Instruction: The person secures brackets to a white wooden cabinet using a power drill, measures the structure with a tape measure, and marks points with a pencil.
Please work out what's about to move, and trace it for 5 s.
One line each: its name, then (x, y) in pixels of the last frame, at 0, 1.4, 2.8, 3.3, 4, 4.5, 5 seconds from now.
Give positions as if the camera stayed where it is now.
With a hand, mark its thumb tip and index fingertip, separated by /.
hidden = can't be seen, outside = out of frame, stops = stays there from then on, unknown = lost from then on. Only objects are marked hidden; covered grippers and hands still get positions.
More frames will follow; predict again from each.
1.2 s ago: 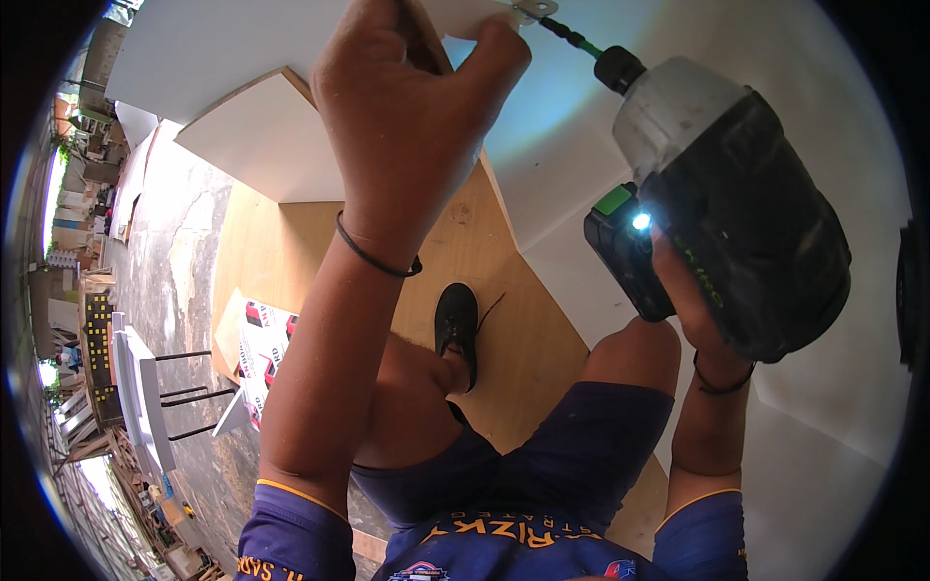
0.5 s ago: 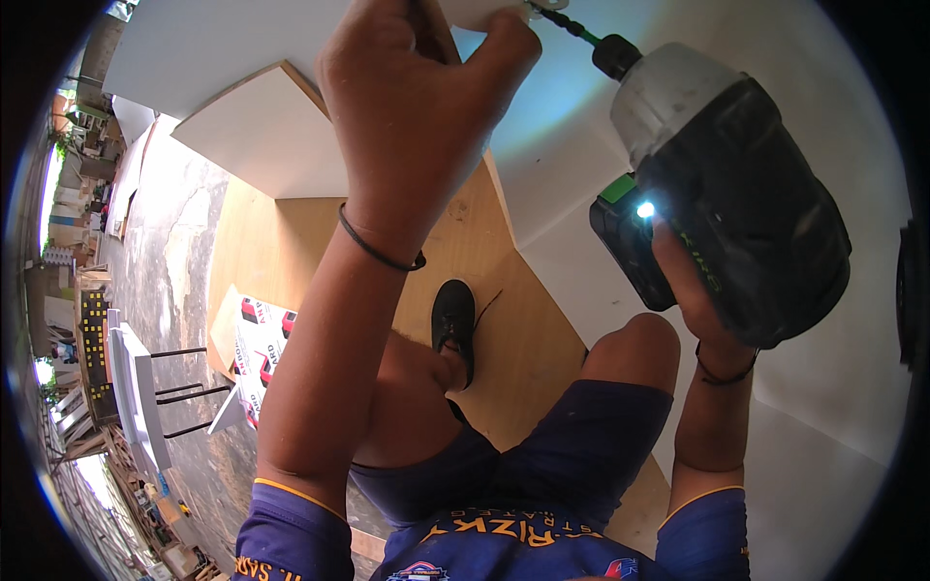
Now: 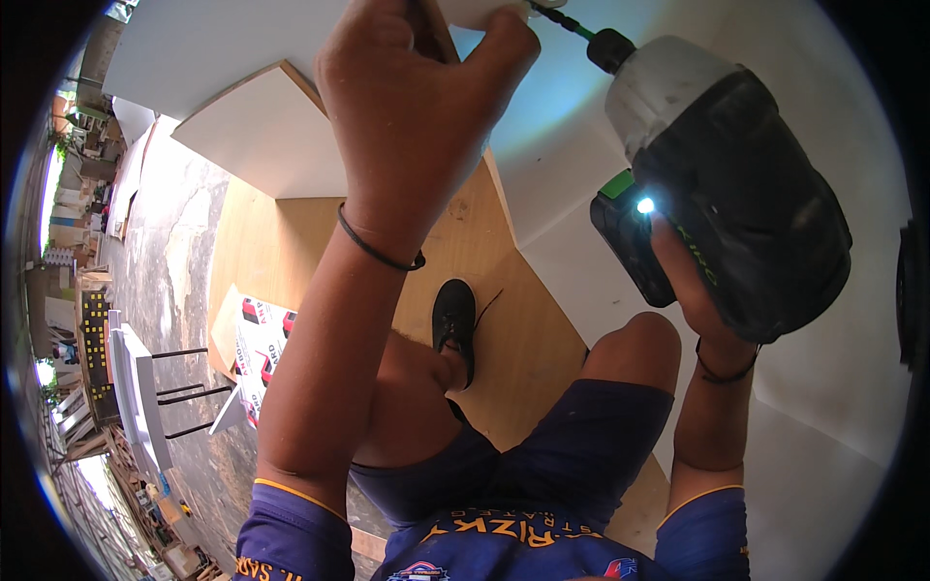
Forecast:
black and green cordless drill: (721, 195) (699, 203) (700, 209) (662, 186) (656, 179) (650, 231) (722, 294)
left hand: (522, 16)/outside (504, 3)/outside (535, 43)/(491, 10) (519, 44)/outside (495, 34)/(512, 0) (510, 36)/outside (490, 17)/outside
right hand: (677, 217)/(700, 165) (613, 268)/(651, 183) (632, 269)/(664, 177) (613, 240)/(657, 145) (609, 242)/(647, 165) (609, 255)/(643, 172) (692, 293)/(707, 262)

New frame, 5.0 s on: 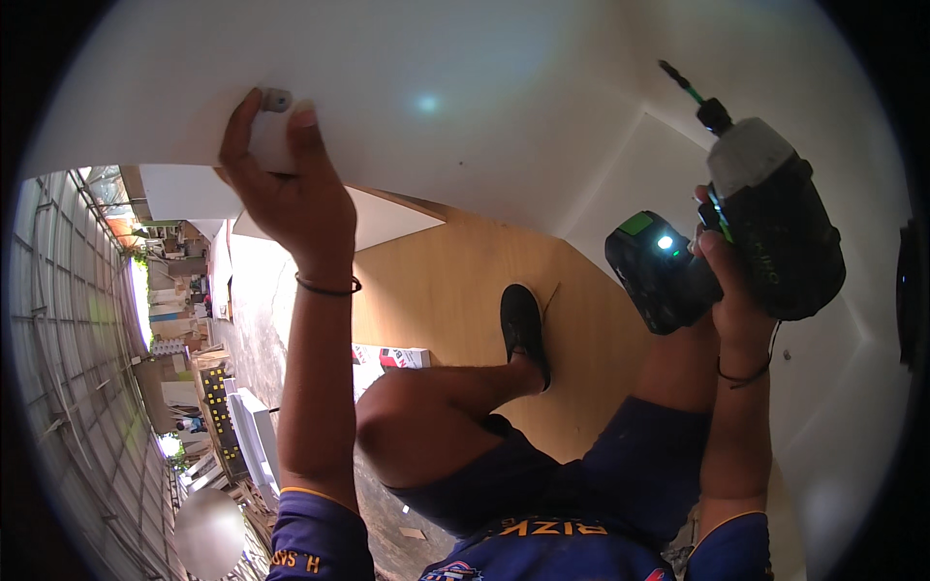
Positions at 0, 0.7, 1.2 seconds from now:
black and green cordless drill: (744, 225) (810, 288) (689, 124)
left hand: (302, 106)/(248, 95) (295, 89)/(270, 95) (322, 132)/(262, 113)
right hand: (702, 237)/(710, 190) (775, 277)/(810, 234) (662, 161)/(684, 103)

